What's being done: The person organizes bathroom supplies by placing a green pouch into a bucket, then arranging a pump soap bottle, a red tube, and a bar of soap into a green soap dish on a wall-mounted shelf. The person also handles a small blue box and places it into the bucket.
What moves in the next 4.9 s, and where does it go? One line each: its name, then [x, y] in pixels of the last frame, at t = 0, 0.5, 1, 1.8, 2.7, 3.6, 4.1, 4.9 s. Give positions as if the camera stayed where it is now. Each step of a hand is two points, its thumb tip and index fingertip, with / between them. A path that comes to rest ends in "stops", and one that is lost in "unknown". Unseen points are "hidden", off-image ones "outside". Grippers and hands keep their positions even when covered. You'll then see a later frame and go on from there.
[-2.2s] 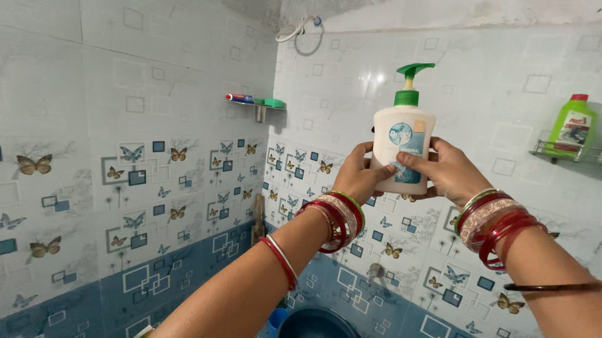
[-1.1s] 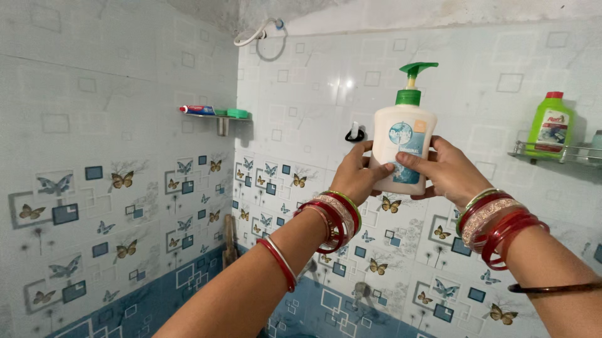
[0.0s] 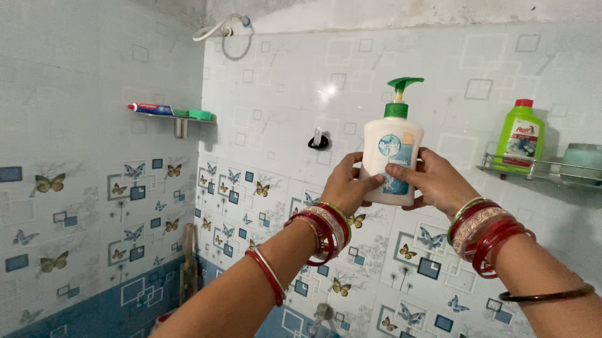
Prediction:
white soap bottle with green pump: [391, 154] [389, 144] [384, 139] [428, 132] [480, 112] [486, 113] [484, 118] [487, 118]
left hand: [382, 177]/[366, 157] [387, 168]/[375, 151] [386, 166]/[377, 147] [429, 167]/[421, 143] [467, 153]/[456, 119] [469, 163]/[462, 131] stops
right hand: [389, 163]/[401, 161] [393, 156]/[403, 157] [392, 152]/[407, 147] [421, 144]/[456, 134] [466, 123]/[505, 107] [469, 125]/[516, 103] [468, 139]/[514, 119] [469, 140]/[520, 123]

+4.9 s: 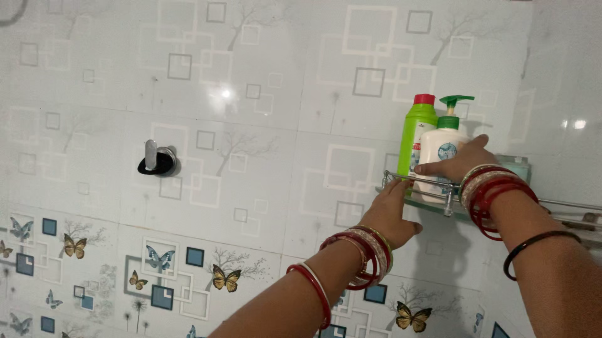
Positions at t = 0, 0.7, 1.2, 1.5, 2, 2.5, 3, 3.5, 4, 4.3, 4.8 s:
white soap bottle with green pump: [443, 157] [560, 180] [560, 180] [560, 180] [560, 180] hidden hidden hidden hidden hidden hidden
left hand: [420, 231]/[406, 180] [413, 219]/[389, 178] [384, 238]/[361, 170] [347, 278]/[324, 190] outside/[229, 219] outside unknown
right hand: [415, 186]/[479, 164] [448, 193]/[480, 148] [403, 204]/[427, 149] [359, 235]/[385, 171] [262, 271]/[299, 191] outside/[29, 205] outside unknown

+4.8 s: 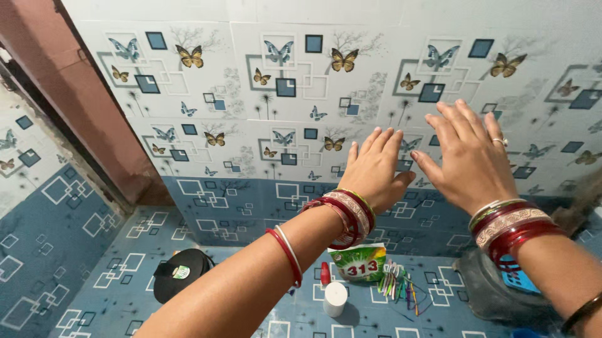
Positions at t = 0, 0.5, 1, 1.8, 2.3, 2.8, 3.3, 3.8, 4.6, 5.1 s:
small red bottle: [325, 274] [325, 274] [325, 274] [325, 274] [325, 274] [325, 274] [325, 274] [286, 294] [293, 297] [275, 293]
left hand: [411, 175]/[397, 131] [349, 180]/[339, 143] [318, 193]/[309, 164] [321, 229]/[315, 206] [309, 261]/[304, 241] [298, 296]/[293, 278] [290, 313]/[286, 297] [281, 320]/[279, 306] [279, 320]/[277, 307] [280, 319]/[275, 304]
right hand: [416, 154]/[431, 118] [351, 168]/[361, 139] [322, 183]/[329, 161] [326, 230]/[328, 210] [314, 257]/[317, 242] [303, 286]/[307, 274] [296, 301]/[304, 290] [294, 308]/[303, 299] [302, 312]/[307, 303] [287, 305]/[291, 299]

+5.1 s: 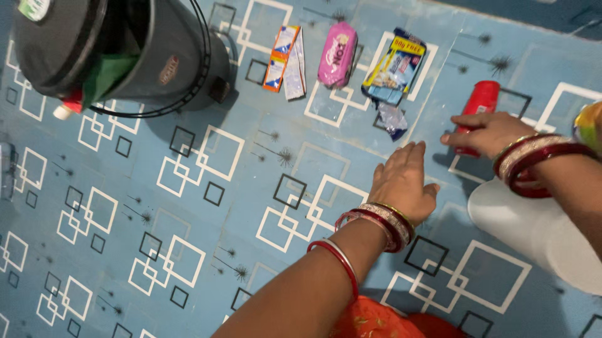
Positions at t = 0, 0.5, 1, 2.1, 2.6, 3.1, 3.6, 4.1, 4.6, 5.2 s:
small red bottle: [477, 115] [571, 54] hidden hidden hidden hidden hidden hidden hidden hidden
left hand: [433, 188]/[416, 142] outside/[535, 36] unknown
right hand: [446, 143]/[459, 125] [559, 126]/[528, 80] unknown

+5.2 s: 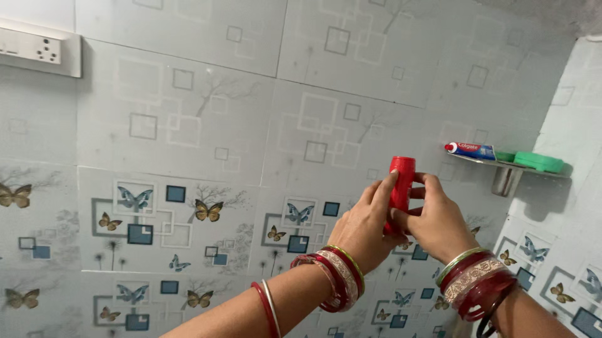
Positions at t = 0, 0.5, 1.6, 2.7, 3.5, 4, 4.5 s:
small red bottle: [399, 195] [421, 172] [483, 133] [475, 146] [478, 139] stops
left hand: [403, 240]/[391, 171] [405, 211]/[395, 161] [443, 190]/[433, 154] [404, 200]/[411, 161] [426, 201]/[418, 163] [412, 216]/[408, 175] [419, 240]/[414, 191]
right hand: [390, 208]/[414, 178] [423, 183]/[426, 165] [481, 143]/[491, 130] [476, 153]/[488, 142] [438, 174]/[447, 158] [419, 193]/[427, 175] [419, 216]/[429, 193]

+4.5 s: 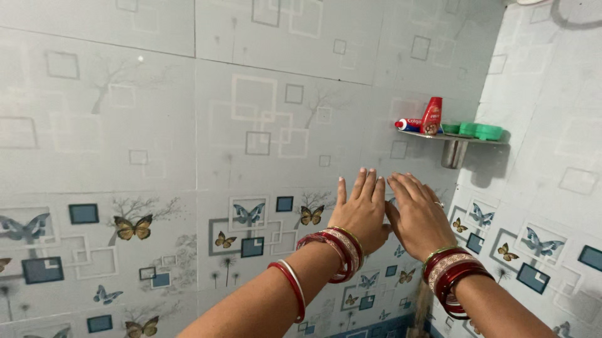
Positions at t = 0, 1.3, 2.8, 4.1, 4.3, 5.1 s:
left hand: [387, 228]/[378, 179] [290, 317]/[277, 250] outside outside outside outside
right hand: [385, 205]/[392, 179] [293, 277]/[299, 245] outside/[230, 329] outside outside outside

